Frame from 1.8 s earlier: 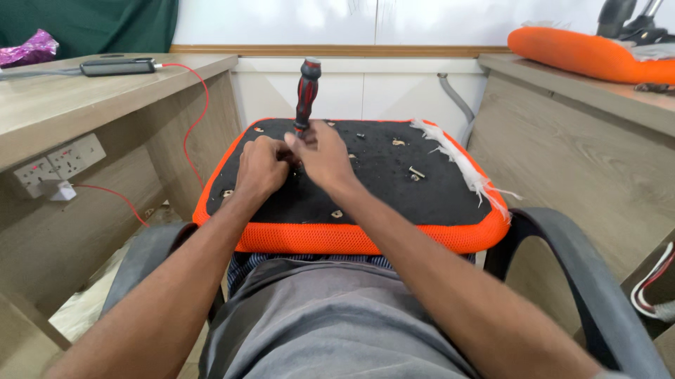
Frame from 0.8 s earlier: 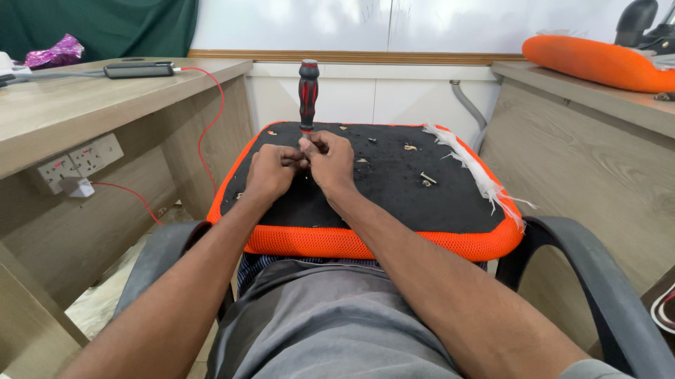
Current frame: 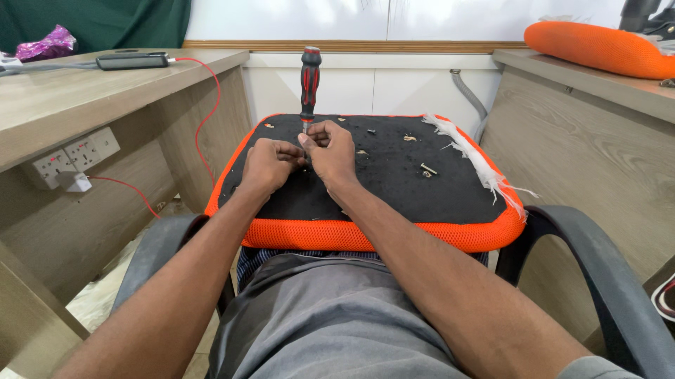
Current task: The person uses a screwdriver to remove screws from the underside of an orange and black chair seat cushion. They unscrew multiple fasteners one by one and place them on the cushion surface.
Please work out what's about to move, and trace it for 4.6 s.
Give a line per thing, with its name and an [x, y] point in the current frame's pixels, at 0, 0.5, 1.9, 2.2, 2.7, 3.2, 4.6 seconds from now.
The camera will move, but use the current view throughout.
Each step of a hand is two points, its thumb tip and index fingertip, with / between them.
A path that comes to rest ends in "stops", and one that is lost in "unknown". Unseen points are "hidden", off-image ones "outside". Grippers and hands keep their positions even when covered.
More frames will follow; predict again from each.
red and black screwdriver: [308, 103] [321, 107] [318, 107] [319, 107] [325, 109] stops

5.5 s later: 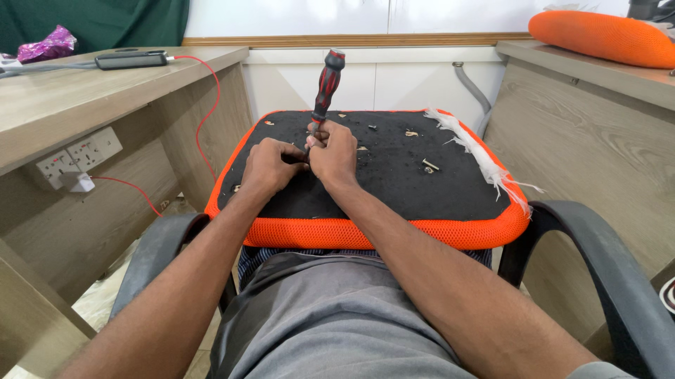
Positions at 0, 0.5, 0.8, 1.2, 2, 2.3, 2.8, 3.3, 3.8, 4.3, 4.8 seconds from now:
red and black screwdriver: [323, 103] [322, 102] [322, 103] [325, 106] [335, 112] [327, 104] stops
right hand: [310, 138]/[312, 128] [309, 137]/[311, 132] [309, 136]/[310, 128] [305, 119]/[315, 123] [321, 107]/[325, 114] [314, 108]/[322, 111] [317, 105]/[320, 98] [315, 99]/[320, 99] [319, 103]/[320, 107] [322, 98]/[318, 94] [319, 92]/[319, 96]

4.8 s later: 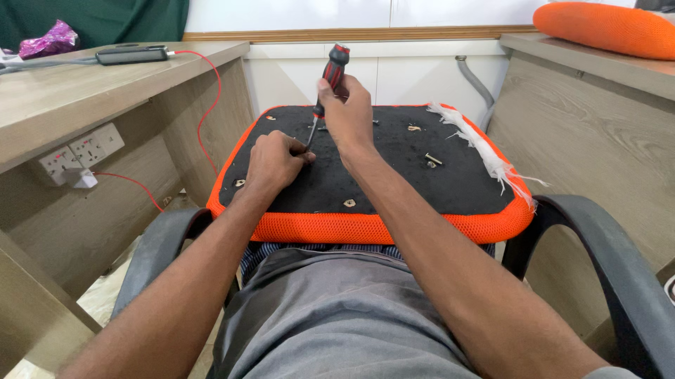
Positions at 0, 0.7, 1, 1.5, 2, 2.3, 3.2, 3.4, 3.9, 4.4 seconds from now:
right hand: [320, 85]/[321, 89] [331, 85]/[325, 74] [321, 83]/[321, 82] [327, 86]/[327, 83] [319, 86]/[327, 90] [322, 90]/[329, 89] [325, 96]/[332, 87] [320, 100]/[333, 90] [316, 99]/[331, 85] [317, 98]/[331, 80]

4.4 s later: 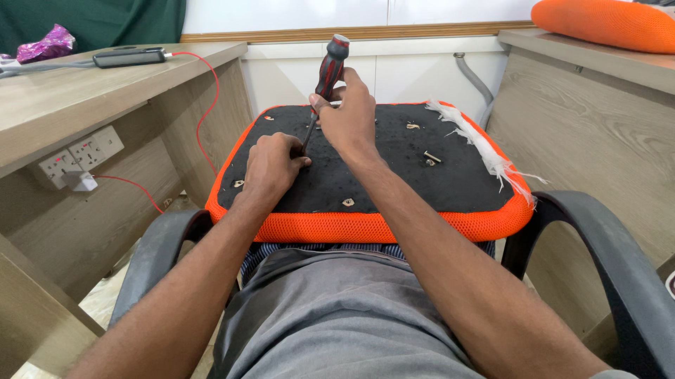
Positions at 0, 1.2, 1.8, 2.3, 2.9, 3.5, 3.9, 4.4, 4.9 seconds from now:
red and black screwdriver: [323, 93] [319, 98] [318, 97] [320, 96] [319, 95] [319, 95] [320, 97] [318, 98] [306, 98]
left hand: [308, 162]/[301, 153] [304, 163]/[303, 152] [306, 162]/[305, 149] [309, 163]/[304, 151] [308, 162]/[304, 151] [299, 164]/[302, 147] stops
right hand: [314, 97]/[328, 79] [309, 104]/[324, 88] [307, 104]/[323, 89] [310, 103]/[325, 87] [309, 102]/[324, 84] [309, 102]/[324, 88] [309, 103]/[324, 89] [308, 106]/[321, 89] [299, 109]/[306, 97]

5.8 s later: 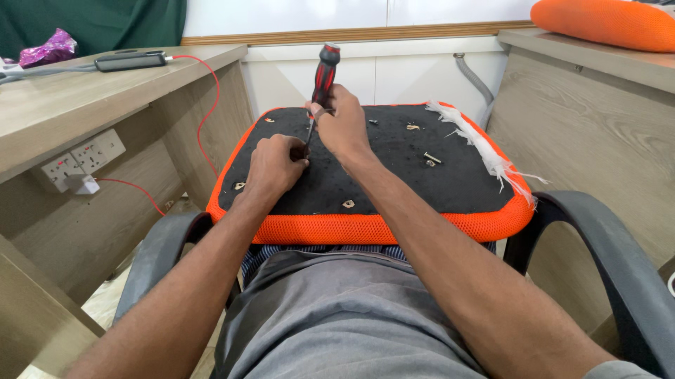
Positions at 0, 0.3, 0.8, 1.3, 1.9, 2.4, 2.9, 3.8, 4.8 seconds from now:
red and black screwdriver: [320, 98] [318, 99] [319, 99] [320, 94] [365, 85] [360, 165] [360, 172] [360, 172] [372, 161]
left hand: [304, 163]/[304, 153] [305, 163]/[304, 152] [303, 164]/[303, 150] [305, 164]/[303, 153] [304, 153]/[303, 149] [309, 153]/[305, 150] [332, 146]/[331, 138] [363, 160]/[354, 148] [338, 172]/[366, 154]
right hand: [308, 103]/[314, 98] [306, 108]/[317, 102] [307, 108]/[318, 99] [308, 104]/[319, 93] [352, 83]/[370, 77] [364, 171]/[350, 158] [355, 145]/[356, 137] [440, 153]/[441, 148] [363, 177]/[366, 153]

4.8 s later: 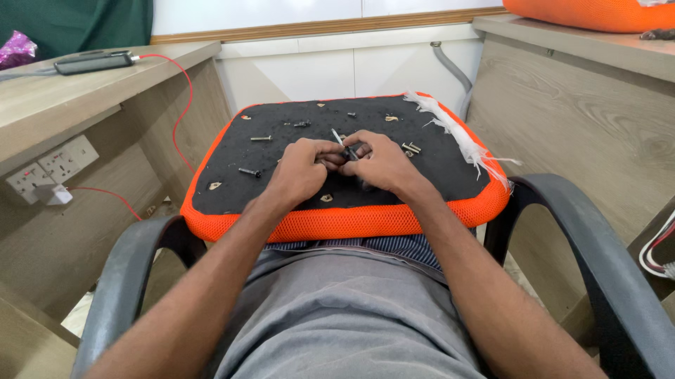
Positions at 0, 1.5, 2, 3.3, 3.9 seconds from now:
red and black screwdriver: [351, 155] [352, 154] [356, 162] [430, 95] [359, 156]
black screw: [249, 172] [225, 145] [227, 170] [235, 152] [256, 167]
left hand: [317, 167]/[344, 148] [239, 140]/[235, 141] [233, 160]/[227, 155] [233, 153]/[238, 155] [252, 168]/[256, 165]
right hand: [342, 171]/[345, 147] [351, 161]/[354, 148] [381, 169]/[392, 142] [429, 106]/[444, 123] [360, 164]/[377, 163]

